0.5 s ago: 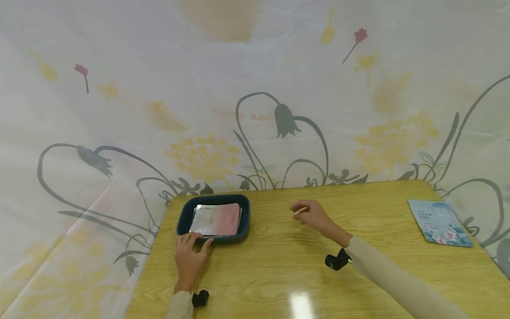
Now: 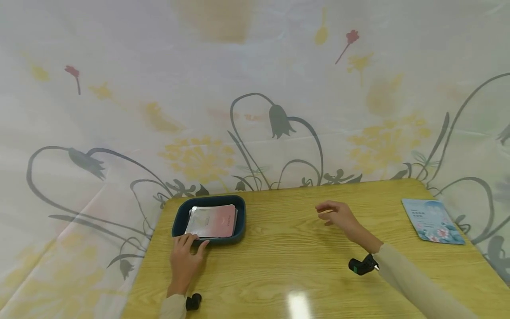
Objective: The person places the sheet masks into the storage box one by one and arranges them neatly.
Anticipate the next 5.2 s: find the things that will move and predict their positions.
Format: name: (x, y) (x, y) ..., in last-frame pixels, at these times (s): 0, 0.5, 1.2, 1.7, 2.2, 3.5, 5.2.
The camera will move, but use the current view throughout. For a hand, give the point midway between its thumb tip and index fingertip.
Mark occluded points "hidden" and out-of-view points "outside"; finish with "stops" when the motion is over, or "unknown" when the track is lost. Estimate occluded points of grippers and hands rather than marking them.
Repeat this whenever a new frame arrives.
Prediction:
blue floral sheet mask packet: (433, 221) (433, 221) (433, 221) (433, 221) (433, 221) (422, 221) hidden
right hand: (319, 210) (349, 209) (392, 208) (420, 214) unknown

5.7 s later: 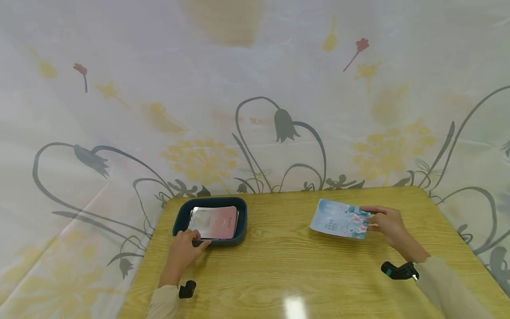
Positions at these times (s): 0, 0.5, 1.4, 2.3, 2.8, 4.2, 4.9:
blue floral sheet mask packet: (341, 219) (318, 222) (289, 219) (267, 214) (250, 216) (211, 221) (212, 223)
right hand: (364, 212) (341, 213) (313, 209) (290, 205) (273, 206) (234, 208) (235, 221)

